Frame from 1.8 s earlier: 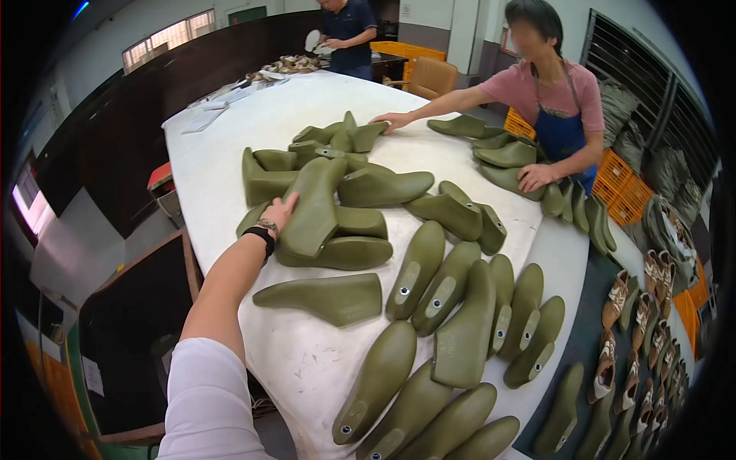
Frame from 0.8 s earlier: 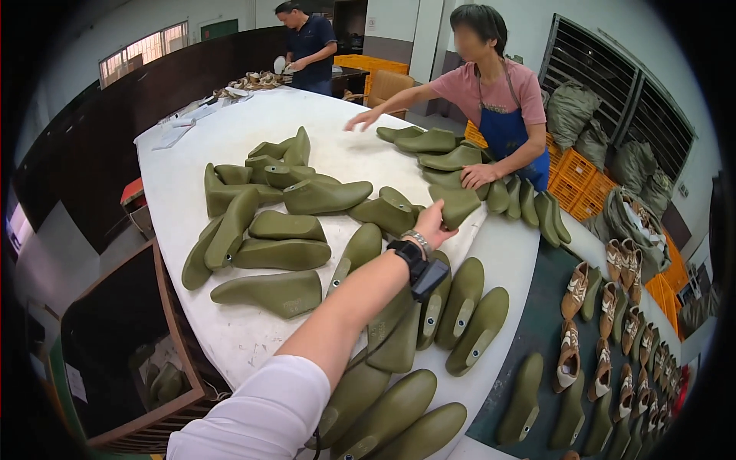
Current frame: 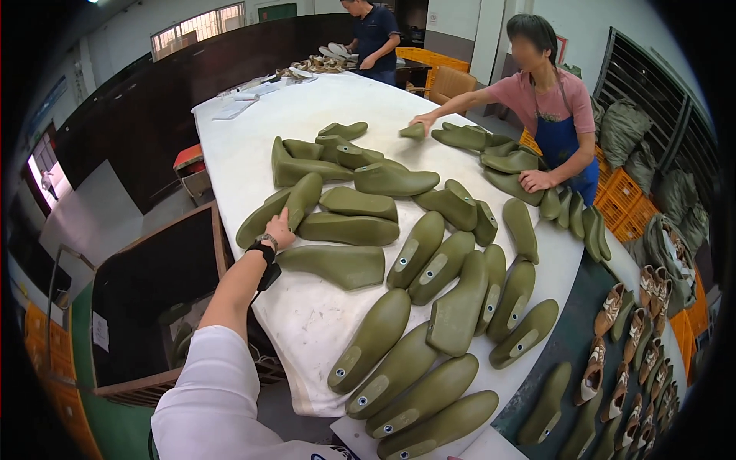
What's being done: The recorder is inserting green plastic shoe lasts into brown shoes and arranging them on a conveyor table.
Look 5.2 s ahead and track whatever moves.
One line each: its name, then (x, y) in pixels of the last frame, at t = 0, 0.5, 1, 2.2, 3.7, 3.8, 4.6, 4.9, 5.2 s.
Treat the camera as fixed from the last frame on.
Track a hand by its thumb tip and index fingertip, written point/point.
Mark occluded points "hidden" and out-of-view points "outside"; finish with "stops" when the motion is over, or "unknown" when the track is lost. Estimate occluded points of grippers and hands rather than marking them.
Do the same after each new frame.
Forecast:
green plastic shoe last: (301, 201) (323, 256) (330, 280) (329, 309) (319, 306) stops
green plastic shoe last: (336, 266) (350, 297) (355, 311) (354, 323) (347, 321) stops
green plastic shoe last: (347, 229) (378, 239) (387, 241) stops
left hand: (291, 237)/(284, 208) (317, 301)/(307, 262) (323, 311)/(313, 281) (315, 348)/(314, 311) (295, 300)/(292, 289) (298, 301)/(296, 288) unknown
right hand: outside/(453, 459) outside (432, 446)/(445, 433) (425, 428)/(443, 416) outside outside outside stops

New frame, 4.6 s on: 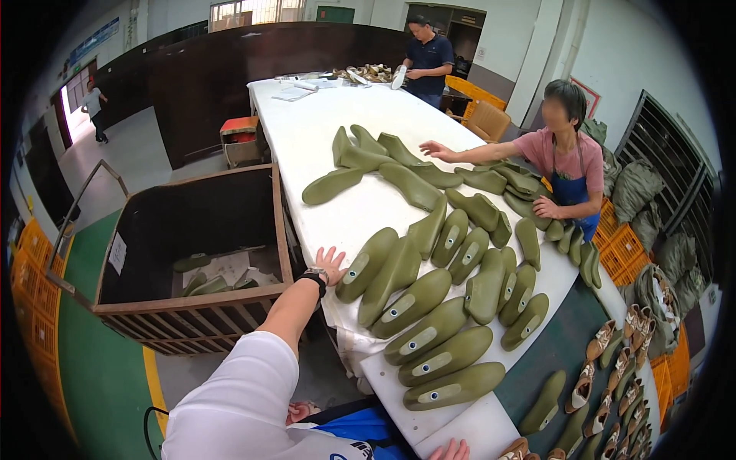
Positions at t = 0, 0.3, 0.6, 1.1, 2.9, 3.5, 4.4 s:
green plastic shoe last: (332, 185) (332, 185) (332, 185) (332, 185) (339, 194) (471, 259) (550, 244)
right hand: (442, 450)/(455, 440) (442, 451)/(456, 441) (439, 451)/(453, 441) outside/(444, 444) (447, 396)/(461, 394) (483, 298)/(473, 296) (535, 268)/(538, 265)

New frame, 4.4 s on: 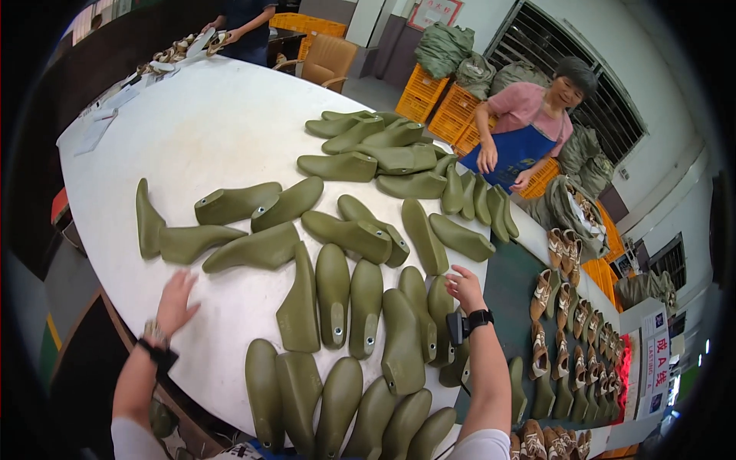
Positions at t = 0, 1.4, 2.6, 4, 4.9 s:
green plastic shoe last: (254, 248) outside (486, 382) (500, 396) (500, 396)
brown sneaker with white stripes: outside outside outside outside (537, 363)
left hand: (197, 307)/(194, 277) (282, 456)/outside outside/(368, 454) outside/(379, 440) outside/(368, 445)
right hand: (451, 278)/(452, 267) outside/(414, 453) (467, 396)/(480, 388) outside (529, 392)/(532, 387)

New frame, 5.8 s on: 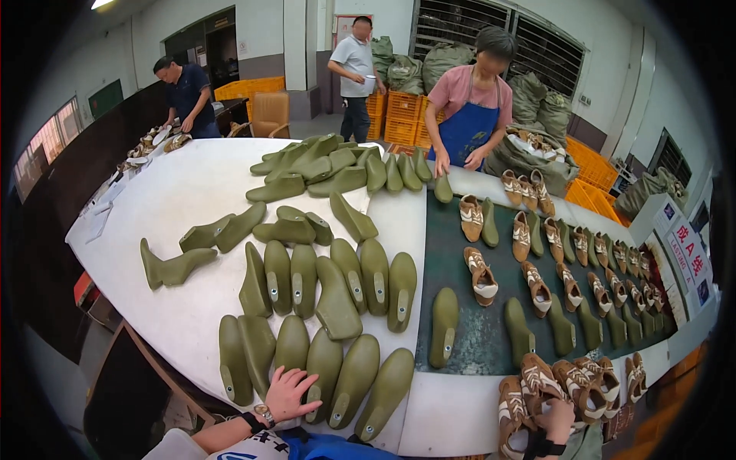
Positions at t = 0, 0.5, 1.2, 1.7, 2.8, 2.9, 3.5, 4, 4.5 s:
green plastic shoe last: (185, 266) (185, 266) (185, 266) (185, 266) (188, 266) (190, 265) (210, 275) (239, 274) (262, 270)
brown sneaker with white stripes: (542, 388) (550, 382) (437, 405) (442, 401) (460, 396) (465, 403) (465, 408) stops
left hand: (320, 403)/(316, 377) (322, 398)/(316, 373) (320, 398)/(315, 373) (327, 406)/(324, 374) (195, 282)/(188, 260) (195, 283)/(188, 258) (216, 271)/(220, 279) (246, 282)/(240, 265) (269, 277)/(263, 260)
right hand: (541, 413)/(545, 406) (551, 409)/(555, 409) (417, 445)/(428, 442) (424, 440)/(436, 440) (437, 440)/(453, 443) (439, 442)/(454, 447) (446, 449)/(454, 448) (441, 449)/(449, 449) (441, 452)/(448, 451)

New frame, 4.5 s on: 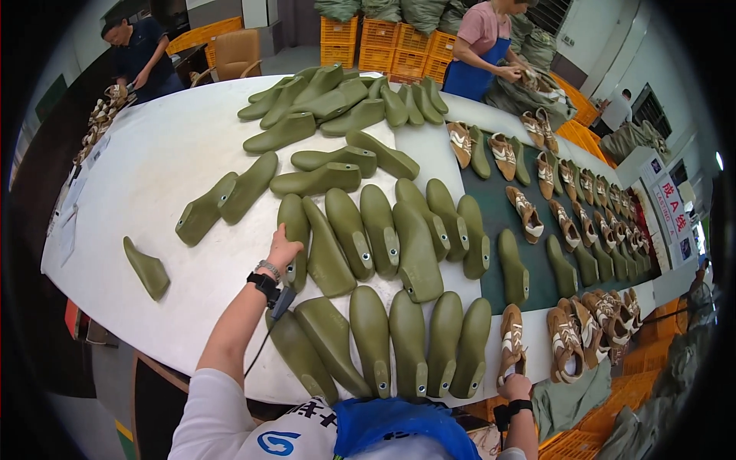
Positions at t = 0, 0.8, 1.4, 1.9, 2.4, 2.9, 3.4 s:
green plastic shoe last: (292, 240) (229, 264) stops
green plastic shoe last: (250, 186) (252, 192) (256, 249) stops
green plastic shoe last: (206, 209) (206, 209) (206, 213) (286, 245) stops
green plastic shoe last: (147, 270) (147, 270) (147, 270) (147, 270) (148, 279) (266, 374) (260, 363)
brown sneaker with white stripes: (512, 345) (518, 325) (515, 340) (518, 338) (520, 336) (513, 339) (508, 333)
left hand: (299, 246)/(282, 225) (252, 208)/(241, 209) (199, 224)/(188, 218) (182, 256)/(165, 248) (178, 307)/(148, 290) (285, 388)/(258, 366) (271, 379)/(246, 371)
right hand: (504, 387)/(508, 384) (507, 385)/(516, 384) (504, 380)/(514, 377) (514, 383)/(518, 382) (507, 373)/(517, 372) (501, 379)/(509, 373) (493, 373)/(498, 366)

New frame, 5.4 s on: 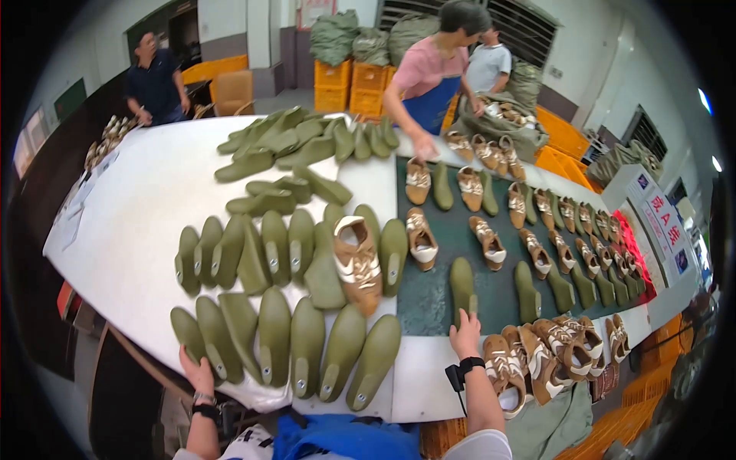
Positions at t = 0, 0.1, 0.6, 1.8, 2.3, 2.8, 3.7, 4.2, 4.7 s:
green plastic shoe last: (189, 337) (193, 335) (194, 341) (199, 350) stops
brown sneaker with white stripes: (358, 263) (358, 263) (362, 265) (412, 380) (371, 353) (365, 353) (427, 329) (426, 342) (439, 350)
left hand: (201, 362)/(182, 346) (203, 358)/(186, 343) (210, 367)/(189, 349) (370, 397)/(380, 366) (355, 385)/(346, 357) (355, 386)/(335, 356) (401, 362)/(406, 350) (398, 363)/(406, 337) (429, 368)/(441, 362)
right hand: (451, 327)/(461, 309) (420, 319)/(431, 302) (372, 306)/(392, 298) (445, 335)/(444, 312) unknown

